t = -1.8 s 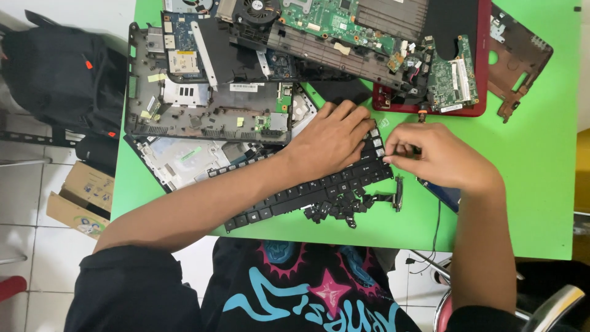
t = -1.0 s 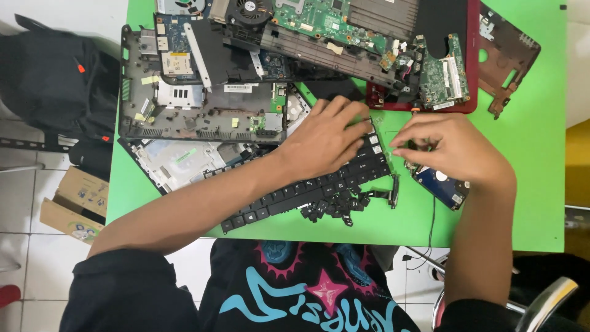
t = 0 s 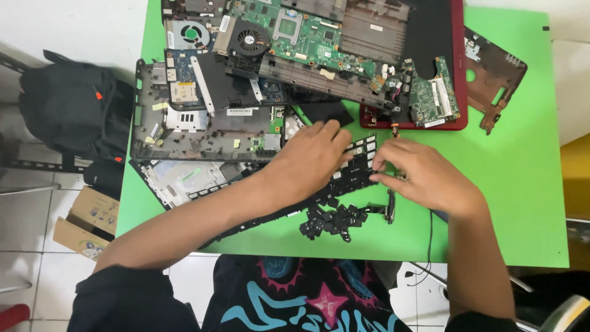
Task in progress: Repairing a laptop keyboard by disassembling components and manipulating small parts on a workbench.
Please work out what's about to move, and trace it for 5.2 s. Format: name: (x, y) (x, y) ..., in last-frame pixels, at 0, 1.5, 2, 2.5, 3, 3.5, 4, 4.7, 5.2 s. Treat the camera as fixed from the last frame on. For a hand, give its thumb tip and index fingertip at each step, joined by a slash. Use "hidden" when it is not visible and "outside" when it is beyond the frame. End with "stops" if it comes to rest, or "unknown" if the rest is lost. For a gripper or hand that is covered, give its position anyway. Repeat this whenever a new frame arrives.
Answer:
black laptop keyboard: (284, 187) (263, 153) (263, 153) (264, 153) (264, 154) (265, 153) (265, 153) (272, 141) (273, 144)
left hand: (347, 160)/(341, 145) (336, 139)/(338, 112) (336, 139)/(338, 112) (337, 140)/(339, 112) (338, 144)/(339, 116) (337, 146)/(339, 120) (336, 147)/(340, 120) (343, 133)/(360, 123) (358, 139)/(355, 133)
right hand: (379, 180)/(377, 171) (350, 158)/(348, 152) (349, 159)/(349, 153) (349, 160)/(352, 155) (348, 163)/(342, 153) (348, 164)/(344, 159) (347, 165)/(345, 159) (351, 150)/(338, 137) (352, 153)/(347, 130)

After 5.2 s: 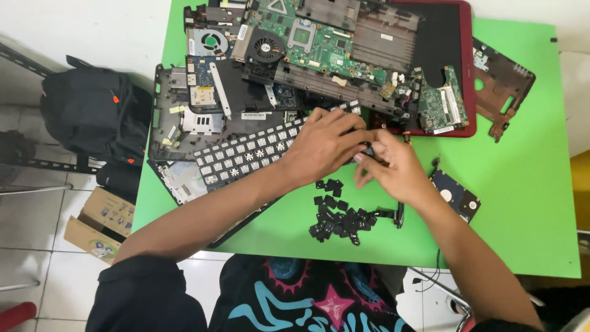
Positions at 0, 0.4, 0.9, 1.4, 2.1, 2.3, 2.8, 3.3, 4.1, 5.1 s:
black laptop keyboard: (284, 149) (283, 152) (284, 154) (285, 155) (289, 151) (286, 152) (280, 157) (281, 163) (274, 154) (297, 130)
left hand: (367, 146)/(364, 140) (367, 151)/(366, 147) (370, 153)/(366, 149) (371, 152)/(371, 146) (374, 159)/(376, 145) (369, 156)/(369, 147) (364, 155)/(362, 151) (347, 144)/(348, 139) (326, 134)/(317, 126) (367, 99)/(386, 88)
right hand: (360, 160)/(355, 137) (370, 163)/(366, 158) (374, 162)/(364, 151) (372, 163)/(365, 154) (378, 170)/(380, 118) (370, 171)/(374, 120) (365, 168)/(369, 123) (368, 164)/(365, 137) (355, 163)/(360, 151) (377, 162)/(372, 145)

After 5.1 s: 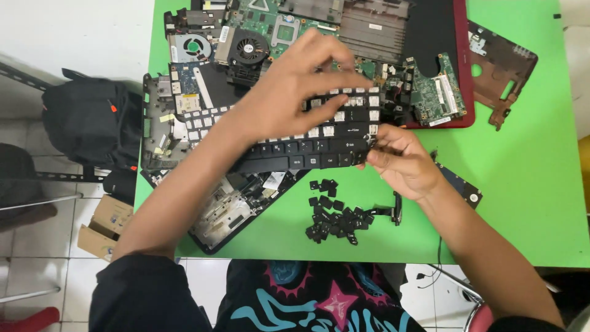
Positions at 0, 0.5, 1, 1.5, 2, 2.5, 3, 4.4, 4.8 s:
black laptop keyboard: (284, 131) (282, 130) (277, 133) (272, 147) (285, 136) (290, 129) (292, 137) (293, 138) (291, 133)
left hand: (351, 96)/(369, 84) (357, 147)/(371, 133) (361, 137)/(365, 134) (347, 129)/(376, 127) (370, 177)/(379, 175) (369, 163)/(377, 162) (332, 143)/(340, 95) (328, 164)/(337, 103) (351, 178)/(356, 106)
right hand: (370, 158)/(364, 141) (370, 163)/(369, 151) (363, 163)/(361, 153) (359, 167)/(355, 156) (373, 138)/(367, 123) (386, 135)/(380, 119) (396, 138)/(380, 140) (401, 146)/(395, 160) (376, 142)/(366, 127)

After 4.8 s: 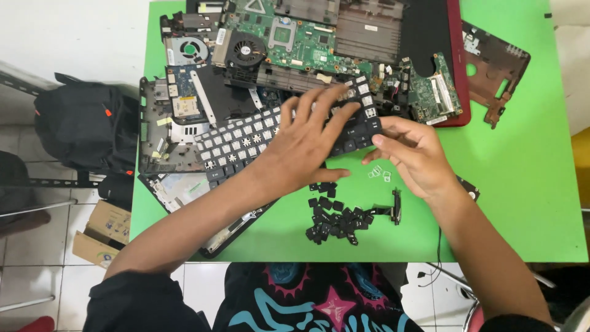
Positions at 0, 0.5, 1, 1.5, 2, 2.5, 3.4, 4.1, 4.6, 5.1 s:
black laptop keyboard: (289, 134) (287, 139) (286, 142) (280, 146) (278, 147) (271, 148) (277, 150) (274, 153) (270, 160) (269, 158)
small black keycap: (373, 124) hidden hidden hidden hidden (346, 131) hidden (362, 188) stops
left hand: (350, 178)/(354, 106) (370, 147)/(377, 134) (374, 144)/(379, 140) (368, 140)/(371, 136) (365, 141)/(371, 138) (351, 130)/(355, 121) (387, 180)/(386, 184) (352, 142)/(354, 132) (349, 138)/(347, 135) (352, 153)/(354, 147)
right hand: (374, 141)/(364, 127) (368, 162)/(361, 142) (365, 161)/(358, 141) (358, 154)/(354, 149) (358, 152)/(352, 144) (354, 149)/(347, 138) (366, 137)/(361, 133) (361, 147)/(349, 137) stops

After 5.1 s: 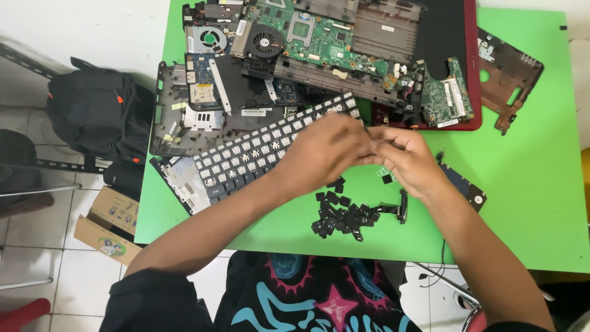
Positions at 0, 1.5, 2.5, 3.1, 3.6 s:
black laptop keyboard: (281, 150) (286, 151) (286, 138) stops
left hand: (365, 149)/(367, 143) (367, 156)/(378, 150) (365, 152)/(370, 132) (367, 153)/(376, 136) (371, 154)/(369, 136)
right hand: (369, 145)/(357, 132) (379, 144)/(368, 129) (390, 147)/(375, 125) (388, 149)/(372, 132) (383, 148)/(372, 125)

